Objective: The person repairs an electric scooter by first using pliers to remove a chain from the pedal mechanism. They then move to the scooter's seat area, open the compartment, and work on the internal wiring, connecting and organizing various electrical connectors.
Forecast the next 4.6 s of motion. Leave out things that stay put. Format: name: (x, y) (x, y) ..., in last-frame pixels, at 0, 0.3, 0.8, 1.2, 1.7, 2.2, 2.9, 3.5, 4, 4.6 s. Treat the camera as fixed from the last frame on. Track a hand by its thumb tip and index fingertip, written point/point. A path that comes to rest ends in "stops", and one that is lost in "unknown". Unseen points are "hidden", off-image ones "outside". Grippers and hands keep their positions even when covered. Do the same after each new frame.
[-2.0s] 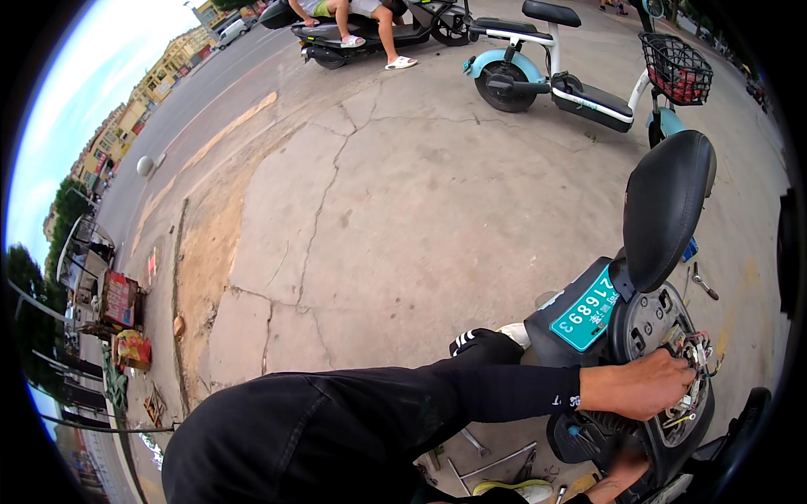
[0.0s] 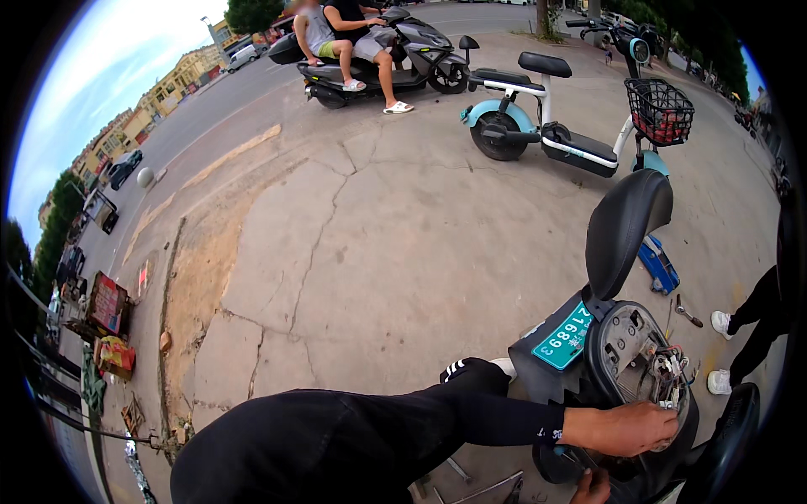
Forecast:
black cable with yellow, green and blue ring-terminal wires: (668, 413) (676, 372) (656, 459) (618, 502) (638, 441) (635, 439) (618, 499) (592, 495) (601, 500) (651, 445)
left hand: (655, 452)/(656, 437) (673, 384)/(667, 373) outside/(633, 492) outside (610, 461)/(612, 445) (599, 485)/(619, 470) (666, 404)/(686, 386) (638, 368)/(652, 362) (604, 496)/(624, 493) (670, 452)/(657, 459)
right hand: (589, 470)/(589, 471) (575, 475)/(579, 475) (555, 490)/(562, 487) outside outside (620, 441)/(652, 412) (632, 469)/(622, 464) (597, 481)/(613, 474) outside outside

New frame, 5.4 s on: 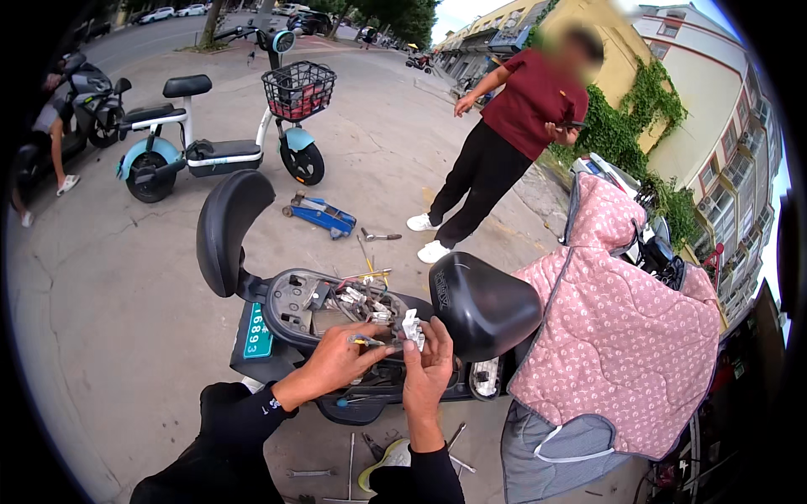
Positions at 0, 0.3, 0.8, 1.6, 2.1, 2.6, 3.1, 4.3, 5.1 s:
black cable with yellow, green and blue ring-terminal wires: (368, 340) (351, 350) (321, 378) (372, 351) (352, 336) (355, 353) (381, 354) (389, 366) (374, 366)
white plastic terminal block: (412, 329) (374, 314) (360, 314) (335, 341) (325, 340) (330, 354) (304, 305) (363, 287) hidden
left hand: (375, 352)/(373, 332) (367, 356)/(359, 342) (357, 331)/(351, 315) (335, 329)/(352, 316) (347, 330)/(349, 334) (355, 346)/(352, 353) (332, 321)/(325, 304) (366, 309)/(361, 292) (327, 333)/(313, 314)
right hand: (394, 347)/(418, 322) (376, 326)/(386, 311) (340, 338)/(365, 317) (395, 336)/(367, 334) (354, 344)/(357, 344) (356, 351)/(357, 357) (388, 350)/(375, 356) (398, 365)/(379, 365) (384, 365)/(364, 364)

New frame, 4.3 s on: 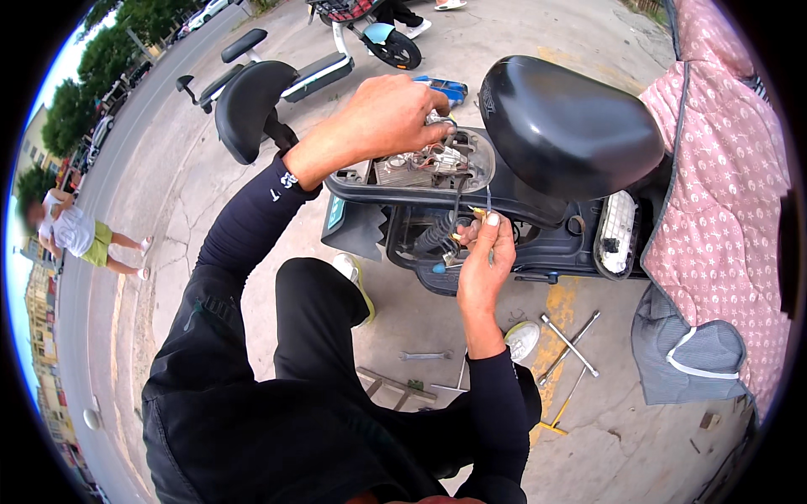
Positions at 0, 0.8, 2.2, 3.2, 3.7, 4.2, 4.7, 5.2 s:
black cable with yellow, green and blue ring-terminal wires: (485, 218) (462, 217) (456, 201) (469, 172) (467, 165) stops
white plastic terminal block: (436, 120) hidden hidden (418, 170) (417, 168) (418, 155) (425, 151) (427, 156)
left hand: (443, 144)/(438, 128) (419, 186)/(404, 169) (459, 159)/(445, 156) (441, 152)/(441, 167) (439, 160)/(443, 165) (419, 157)/(434, 146) (423, 152)/(430, 139) (416, 149)/(437, 144)
right hand: (495, 216)/(474, 218) (471, 214)/(453, 215) (462, 204)/(443, 210) (449, 156)/(445, 171) (446, 154)/(442, 168) (452, 154)/(450, 166) (453, 155)/(448, 170) (455, 153)/(455, 167)

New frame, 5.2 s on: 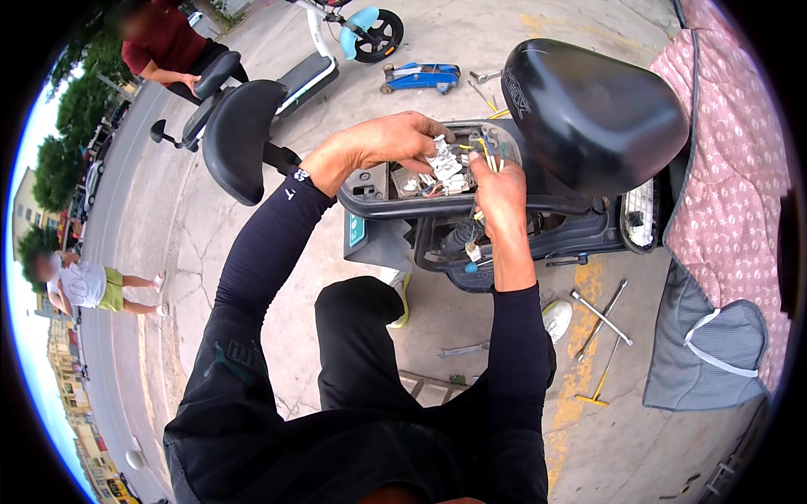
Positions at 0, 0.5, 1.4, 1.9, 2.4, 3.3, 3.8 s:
black cable with yellow, green and blue ring-terminal wires: (492, 161) (489, 160) (480, 159) (487, 157) (487, 157) (492, 159) (481, 179)
white plastic terminal block: (444, 160) (446, 166) (444, 164) (442, 155) (449, 163) (452, 168) (466, 148)
left hand: (431, 156)/(452, 144) (435, 157)/(463, 141) (436, 157)/(460, 137) (431, 148)/(450, 137) (440, 153)/(453, 140) (446, 151)/(466, 148) (451, 139)/(466, 131)
right hand: (473, 153)/(475, 168) (472, 157)/(469, 167) (464, 148)/(474, 137) (465, 150)/(466, 151) (463, 151)/(464, 153) (462, 153)/(475, 151) (472, 174)/(486, 162)

